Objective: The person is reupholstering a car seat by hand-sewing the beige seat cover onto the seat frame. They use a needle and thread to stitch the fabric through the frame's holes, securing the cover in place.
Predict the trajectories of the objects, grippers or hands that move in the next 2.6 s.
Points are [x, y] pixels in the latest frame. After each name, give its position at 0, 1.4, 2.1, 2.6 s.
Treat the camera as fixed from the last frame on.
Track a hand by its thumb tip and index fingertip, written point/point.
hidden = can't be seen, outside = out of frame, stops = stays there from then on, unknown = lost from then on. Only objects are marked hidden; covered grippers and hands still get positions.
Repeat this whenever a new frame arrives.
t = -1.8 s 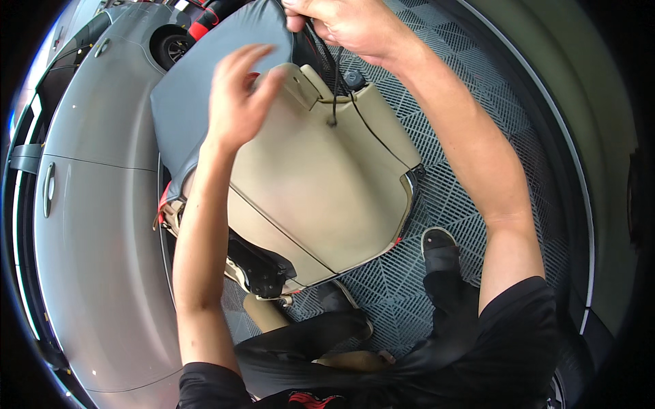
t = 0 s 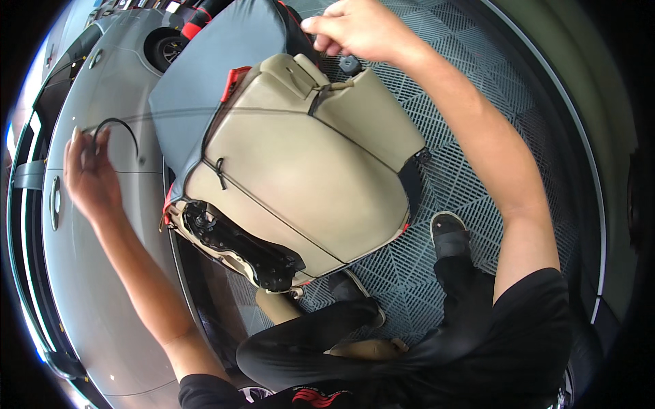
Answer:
black elastic cord: [128, 123] [231, 89] [232, 96] [232, 87]
left hand: [77, 143]/[83, 133] [224, 84]/[230, 89] [228, 94]/[229, 89] [226, 89]/[226, 84]
right hand: [310, 28]/[318, 43] [236, 80]/[243, 84] [232, 81]/[235, 93] [234, 86]/[231, 91]

